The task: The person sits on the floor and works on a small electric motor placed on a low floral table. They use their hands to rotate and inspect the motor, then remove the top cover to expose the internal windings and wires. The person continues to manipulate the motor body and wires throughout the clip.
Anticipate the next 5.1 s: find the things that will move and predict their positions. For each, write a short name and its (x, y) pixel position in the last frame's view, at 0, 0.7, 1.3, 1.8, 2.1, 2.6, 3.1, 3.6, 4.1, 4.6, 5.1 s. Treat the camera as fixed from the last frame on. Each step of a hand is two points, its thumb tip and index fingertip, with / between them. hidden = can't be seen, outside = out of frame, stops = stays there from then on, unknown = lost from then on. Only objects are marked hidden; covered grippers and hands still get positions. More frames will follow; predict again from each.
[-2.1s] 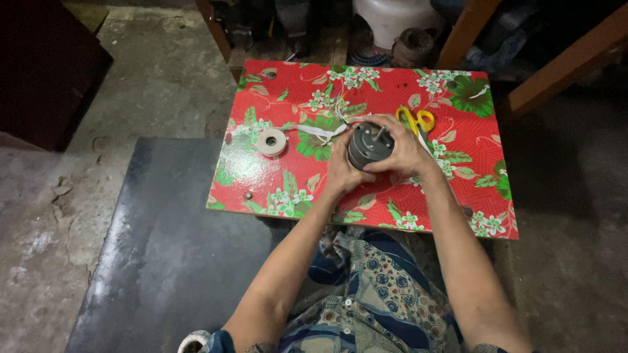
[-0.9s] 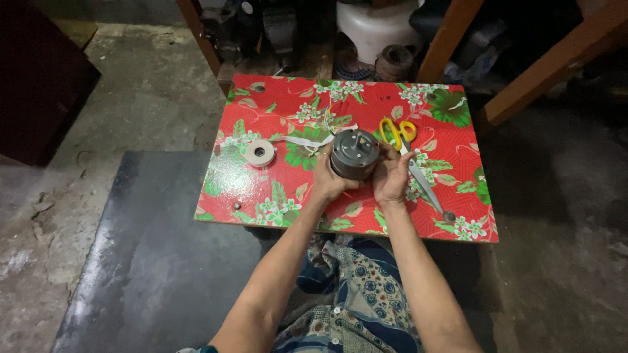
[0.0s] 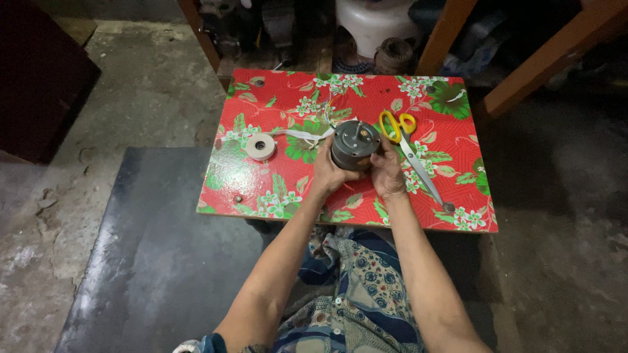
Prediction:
left hand: (363, 175)/(343, 132) (360, 175)/(342, 131) (359, 175)/(342, 130) (362, 177)/(345, 132) (362, 177)/(341, 130) (364, 176)/(341, 133) (367, 175)/(336, 128) (366, 176)/(340, 127) (347, 168)/(360, 123) (354, 157)/(377, 121) (332, 135)/(327, 125)
right hand: (373, 157)/(372, 132) (367, 166)/(371, 129) (363, 170)/(372, 133) (367, 164)/(375, 133) (383, 152)/(374, 131) (401, 143)/(375, 134) (384, 145)/(377, 130) (387, 144)/(376, 133) (370, 146)/(375, 140) (382, 154)/(380, 150) (383, 160)/(381, 149)

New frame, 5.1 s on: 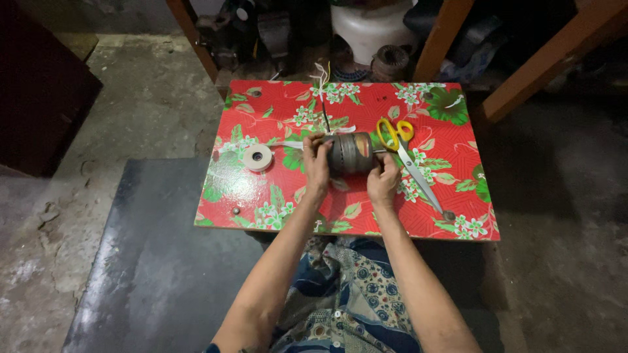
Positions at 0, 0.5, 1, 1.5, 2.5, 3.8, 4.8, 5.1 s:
yellow-handled scissors: (405, 159) (405, 159) (401, 152) (398, 148) stops
left hand: (326, 144)/(322, 134) (361, 163)/(323, 130) (357, 160)/(327, 129) (328, 146)/(327, 131) (347, 158)/(327, 133) (344, 189)/(336, 141) stops
right hand: (379, 167)/(376, 156) (376, 166)/(374, 156) (396, 164)/(406, 152) (369, 140)/(364, 126) (351, 183)/(360, 134) (360, 188)/(356, 141) stops

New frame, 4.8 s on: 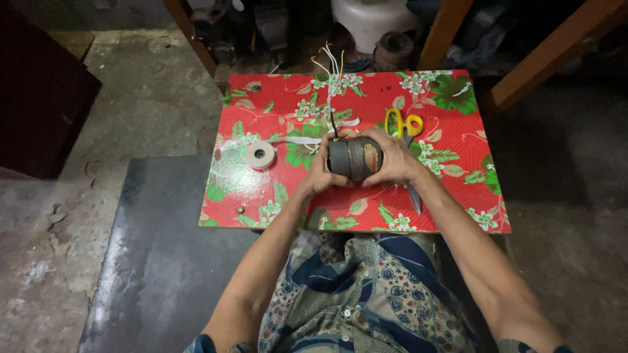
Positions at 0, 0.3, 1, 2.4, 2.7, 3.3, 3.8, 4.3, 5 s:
dark gray electric motor with wires: (354, 159) (354, 158) (355, 157) (354, 160) (357, 160) (354, 161) (352, 158) (354, 157) (357, 145)
left hand: (349, 187)/(342, 136) (350, 185)/(341, 135) (349, 185)/(344, 134) (329, 130)/(340, 130) (334, 128)/(344, 132) (334, 133)/(340, 137) (326, 135)/(338, 130) (347, 137)/(335, 124) (377, 169)/(340, 127)
right hand: (366, 185)/(358, 138) (366, 184)/(359, 135) (362, 184)/(363, 136) (352, 183)/(367, 138) (352, 181)/(373, 138) (351, 183)/(369, 138) (348, 187)/(371, 133) (387, 169)/(390, 170) (385, 156)/(386, 161)

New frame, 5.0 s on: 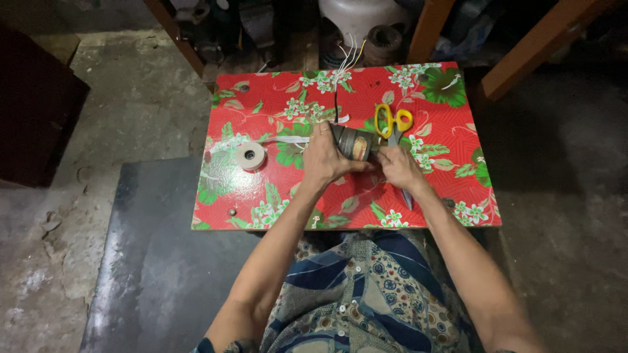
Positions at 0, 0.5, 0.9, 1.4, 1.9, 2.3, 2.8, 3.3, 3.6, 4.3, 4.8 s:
left hand: (369, 167)/(330, 127) (370, 158)/(334, 121) (360, 168)/(335, 111) (352, 181)/(341, 119) (356, 177)/(344, 122) (354, 178)/(344, 123) (351, 180)/(344, 125) (352, 178)/(345, 123) (354, 178)/(344, 121) (358, 174)/(328, 116) (360, 172)/(327, 124)
right hand: (378, 154)/(380, 158) (386, 157)/(381, 153) (379, 162)/(377, 160) (367, 154)/(369, 167) (375, 163)/(375, 163) (374, 157)/(374, 160) (369, 161)/(375, 174) (374, 163)/(377, 166) (373, 160)/(377, 160) (373, 164)/(375, 164) (371, 165)/(371, 163)

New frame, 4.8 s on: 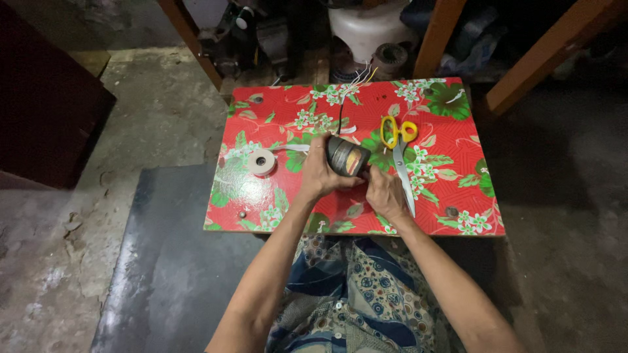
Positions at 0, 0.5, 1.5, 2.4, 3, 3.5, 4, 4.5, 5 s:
dark gray electric motor with wires: (346, 158) (345, 157) (351, 152) (322, 148) (334, 152) (356, 155) (349, 157) (348, 151) (352, 148)
left hand: (360, 181)/(329, 135) (360, 183)/(317, 131) (336, 153)/(343, 151) (288, 143)/(322, 136) (313, 147)/(331, 139) (339, 153)/(347, 151) (328, 149)/(331, 158) (356, 176)/(336, 138) (363, 170)/(343, 137)
right hand: (371, 175)/(371, 173) (369, 168)/(372, 170) (388, 161)/(383, 158) (380, 164)/(381, 164) (317, 180)/(361, 138) (337, 181)/(368, 142) (334, 183)/(361, 144) (340, 172)/(363, 143) (351, 177)/(370, 137)

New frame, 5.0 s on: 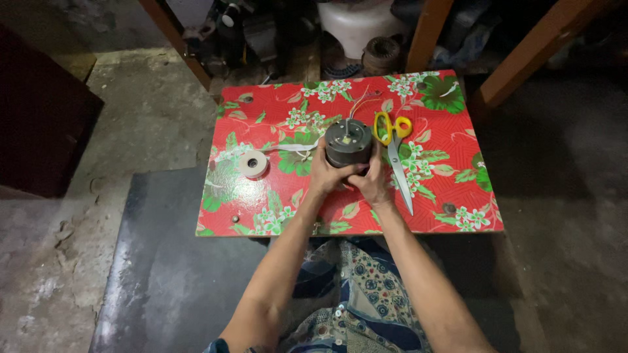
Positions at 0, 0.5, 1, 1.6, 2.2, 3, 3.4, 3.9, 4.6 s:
dark gray electric motor with wires: (348, 144) (345, 145) (345, 143) (349, 147) (349, 147) (349, 153) (349, 152) (351, 159) (347, 155)
left hand: (361, 167)/(339, 134) (361, 171)/(334, 137) (360, 171)/(332, 140) (361, 176)/(333, 134) (362, 175)/(329, 132) (361, 181)/(341, 134) (360, 181)/(341, 134) (360, 184)/(345, 140) (363, 178)/(342, 138)
right hand: (349, 174)/(366, 133) (357, 173)/(368, 136) (354, 173)/(369, 152) (358, 124)/(354, 111) (349, 130)/(347, 123) (349, 145)/(349, 136) (350, 143)/(348, 132) (358, 108)/(348, 144) (371, 103)/(350, 128)

